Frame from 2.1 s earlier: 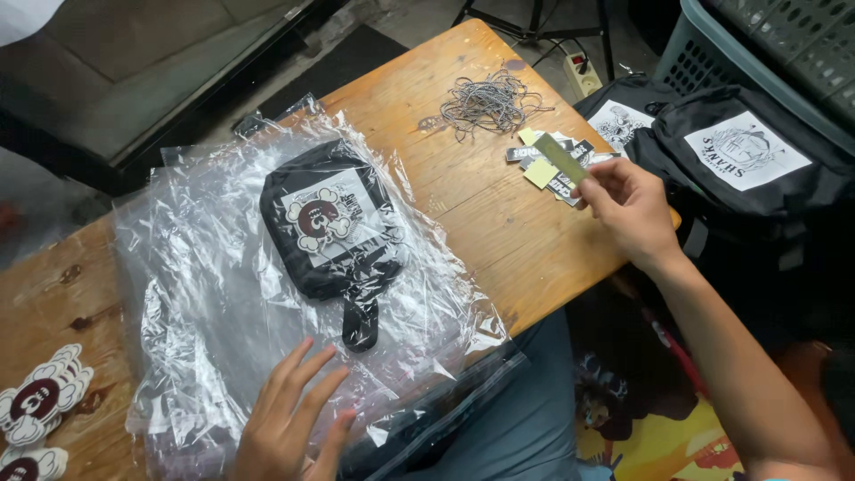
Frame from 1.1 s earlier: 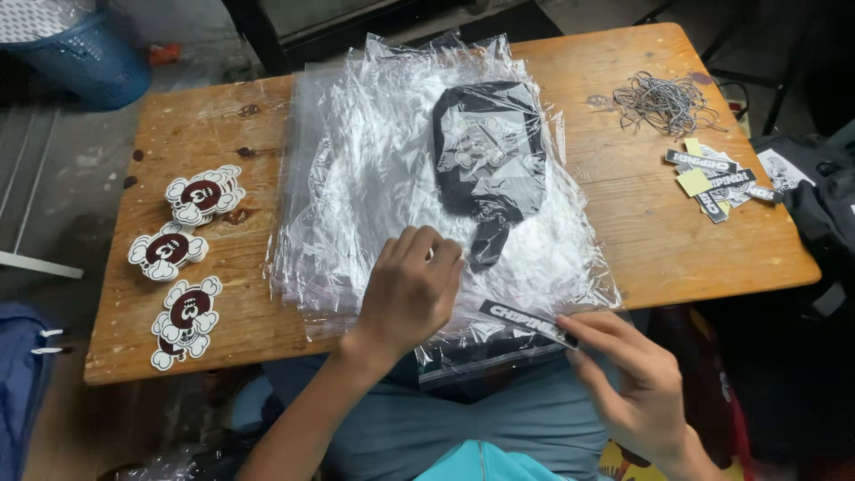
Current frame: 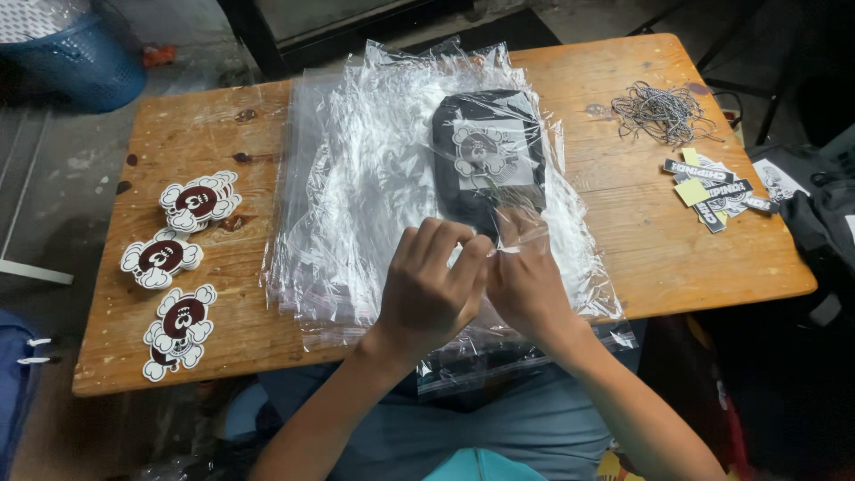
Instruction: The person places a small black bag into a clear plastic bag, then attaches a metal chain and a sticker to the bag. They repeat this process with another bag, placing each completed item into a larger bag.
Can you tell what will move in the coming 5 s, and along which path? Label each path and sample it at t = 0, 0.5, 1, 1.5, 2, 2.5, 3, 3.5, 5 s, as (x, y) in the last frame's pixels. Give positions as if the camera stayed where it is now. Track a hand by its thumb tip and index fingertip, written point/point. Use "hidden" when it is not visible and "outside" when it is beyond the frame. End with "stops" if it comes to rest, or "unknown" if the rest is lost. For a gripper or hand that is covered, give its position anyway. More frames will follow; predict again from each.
clear plastic bag: (474, 207) (472, 206) (475, 204) (473, 204) (473, 204) (473, 203) (474, 202) (477, 202) (474, 185)
left hand: (485, 250)/(486, 244) (473, 257)/(477, 258) (425, 289)/(454, 260) (391, 322)/(398, 317) (385, 300)/(405, 278) (375, 295)/(406, 269) (396, 272)/(406, 262) (398, 289)/(407, 284) (371, 221)/(379, 224)
right hand: (499, 251)/(500, 213) (473, 212)/(496, 187) (476, 291)/(513, 269) (563, 336)/(570, 304) (577, 291)/(574, 269) (582, 284)/(573, 277) (591, 290)/(573, 269) (583, 285)/(569, 278) (595, 198)/(585, 203)

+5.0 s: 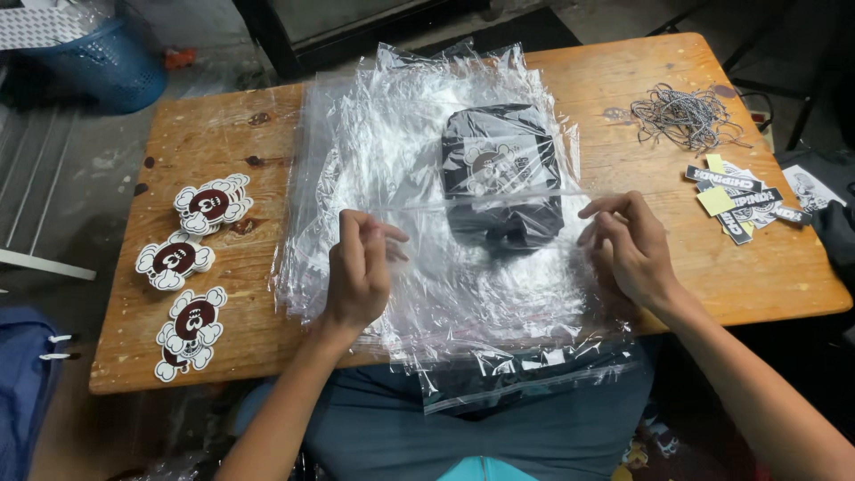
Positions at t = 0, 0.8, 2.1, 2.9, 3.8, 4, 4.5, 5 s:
black pouch with white patch and skull tag: (501, 175) (501, 187) (499, 179) (281, 439) outside outside outside hidden
clear plastic bag: (481, 194) (481, 192) (497, 186) (256, 458) outside outside outside hidden
left hand: (374, 230)/(383, 233) (389, 221)/(382, 211) (467, 247)/(485, 212) (194, 454)/(161, 422) outside outside outside outside
right hand: (607, 208)/(597, 213) (575, 202)/(580, 207) (502, 269)/(504, 212) (389, 440)/(356, 378) outside outside outside outside

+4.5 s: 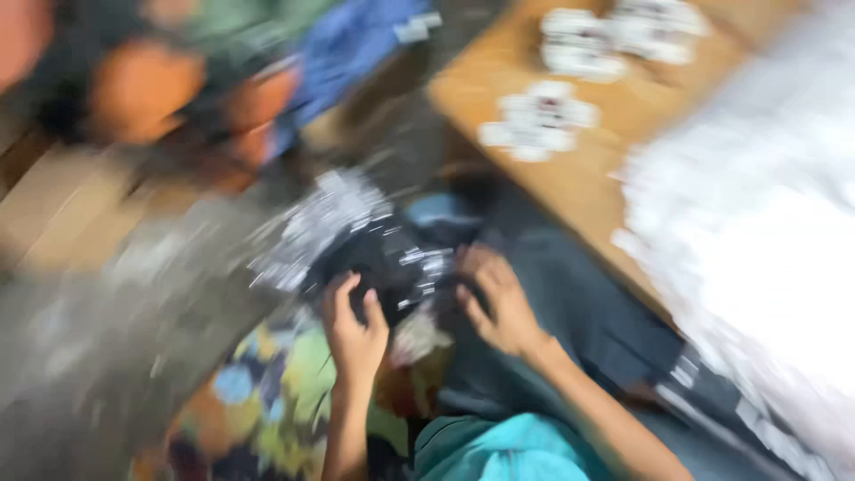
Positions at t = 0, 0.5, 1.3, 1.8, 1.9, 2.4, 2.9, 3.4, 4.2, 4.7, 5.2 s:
left hand: (368, 293)/(358, 276) outside outside outside outside outside outside outside outside outside outside
right hand: (459, 291)/(453, 272) outside outside outside outside outside outside outside outside outside outside

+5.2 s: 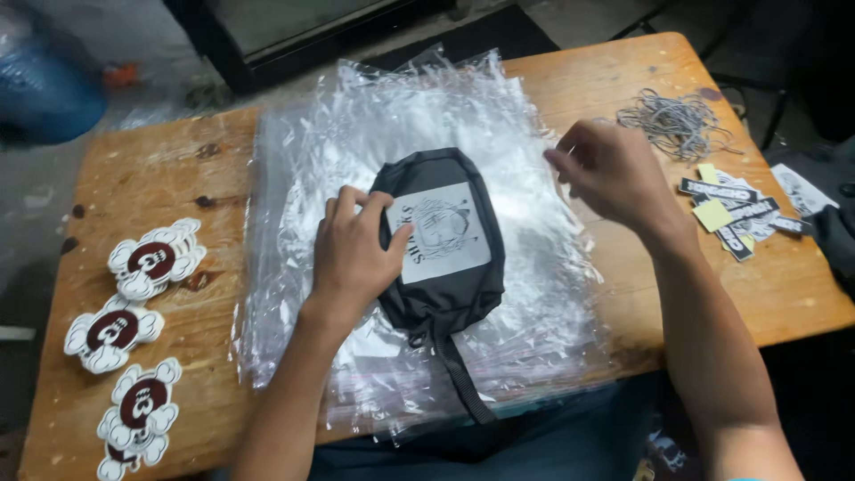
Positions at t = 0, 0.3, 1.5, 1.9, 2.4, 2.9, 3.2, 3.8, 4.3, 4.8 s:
skull and crossbones tag: (142, 402) (142, 402) (142, 402) (143, 401) (125, 394) (338, 209) (429, 180) (450, 197) (454, 202) (462, 201)
short metal ball chain: hidden hidden hidden hidden hidden hidden (475, 166) (459, 209) stops
left hand: (407, 229)/(389, 204) (408, 222)/(396, 206) outside outside outside (319, 239)/(304, 245) (422, 195)/(416, 197) (437, 219)/(435, 220) (443, 226)/(438, 224) (446, 227)/(441, 222)
right hand: (553, 158)/(560, 157) (710, 107)/(698, 106) (261, 303)/(269, 312) (110, 460)/(145, 379) (99, 385)/(140, 391) (436, 176)/(402, 167) (484, 175)/(478, 153) (475, 209)/(474, 209) (466, 216)/(465, 213) (466, 212)/(467, 211)

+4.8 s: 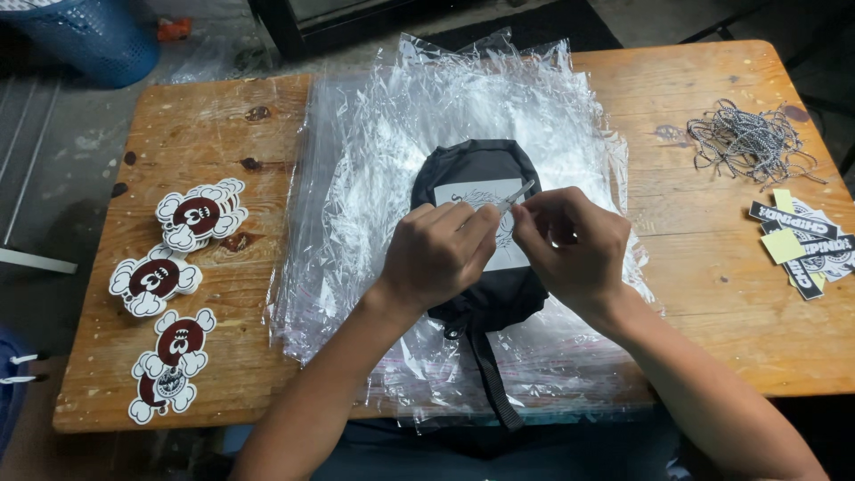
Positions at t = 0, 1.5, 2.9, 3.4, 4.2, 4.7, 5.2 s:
skull and crossbones tag: (516, 195) (505, 220) (479, 242) (483, 259) (467, 257) (475, 224) (470, 240)
short metal ball chain: (513, 206) hidden hidden hidden hidden (472, 285) (487, 266)
left hand: (499, 220)/(493, 214) (468, 326)/(493, 312) (480, 289)/(485, 291) (464, 294)/(453, 295) (465, 271)/(457, 280) (451, 278)/(442, 287) (473, 267)/(469, 273)
right hand: (524, 207)/(526, 206) (527, 230)/(519, 218) (496, 293)/(495, 294) (522, 250)/(500, 246) (477, 288)/(475, 281) (483, 268)/(484, 248) (503, 261)/(479, 247)

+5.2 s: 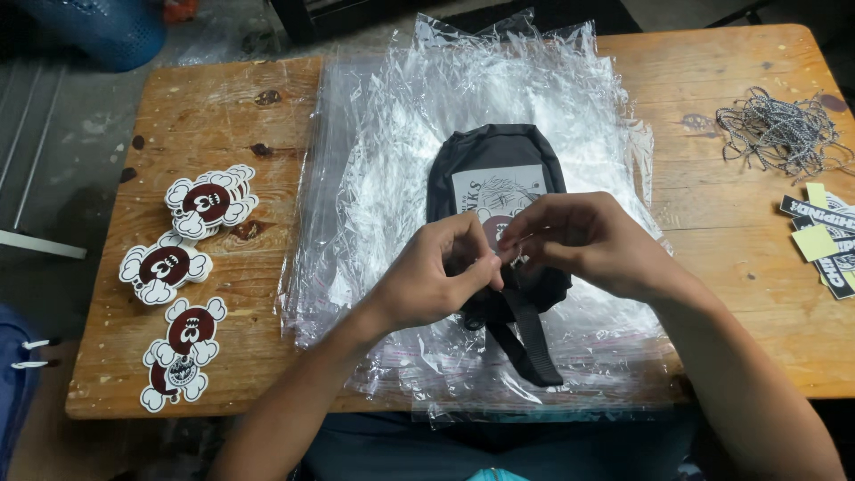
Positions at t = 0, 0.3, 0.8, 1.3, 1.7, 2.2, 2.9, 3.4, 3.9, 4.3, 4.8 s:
skull and crossbones tag: (501, 235) (510, 239) (509, 253) (506, 256) (502, 258) (505, 260) (509, 264) (515, 264) stops
short metal ball chain: (509, 261) (509, 249) (501, 241) (493, 237) (499, 247) (497, 244) (506, 256) (510, 246) (503, 244) (502, 248) (503, 252)
left hand: (496, 262)/(491, 267) (508, 254)/(499, 248) (503, 251)/(501, 236) (494, 243)/(488, 233) (492, 247)/(491, 236) (495, 244)/(505, 243) (490, 245)/(501, 266) (513, 252)/(513, 254) (501, 246)/(502, 255) (497, 248)/(499, 251) (496, 254)/(500, 263)
right hand: (525, 255)/(501, 240) (517, 244)/(506, 231) (505, 248)/(500, 240) (500, 251)/(493, 239) (504, 269)/(502, 266) (504, 246)/(495, 245) (515, 271)/(520, 274) (510, 248)/(510, 264) (512, 260)/(510, 254) (504, 247)/(504, 255) (508, 255)/(508, 247)

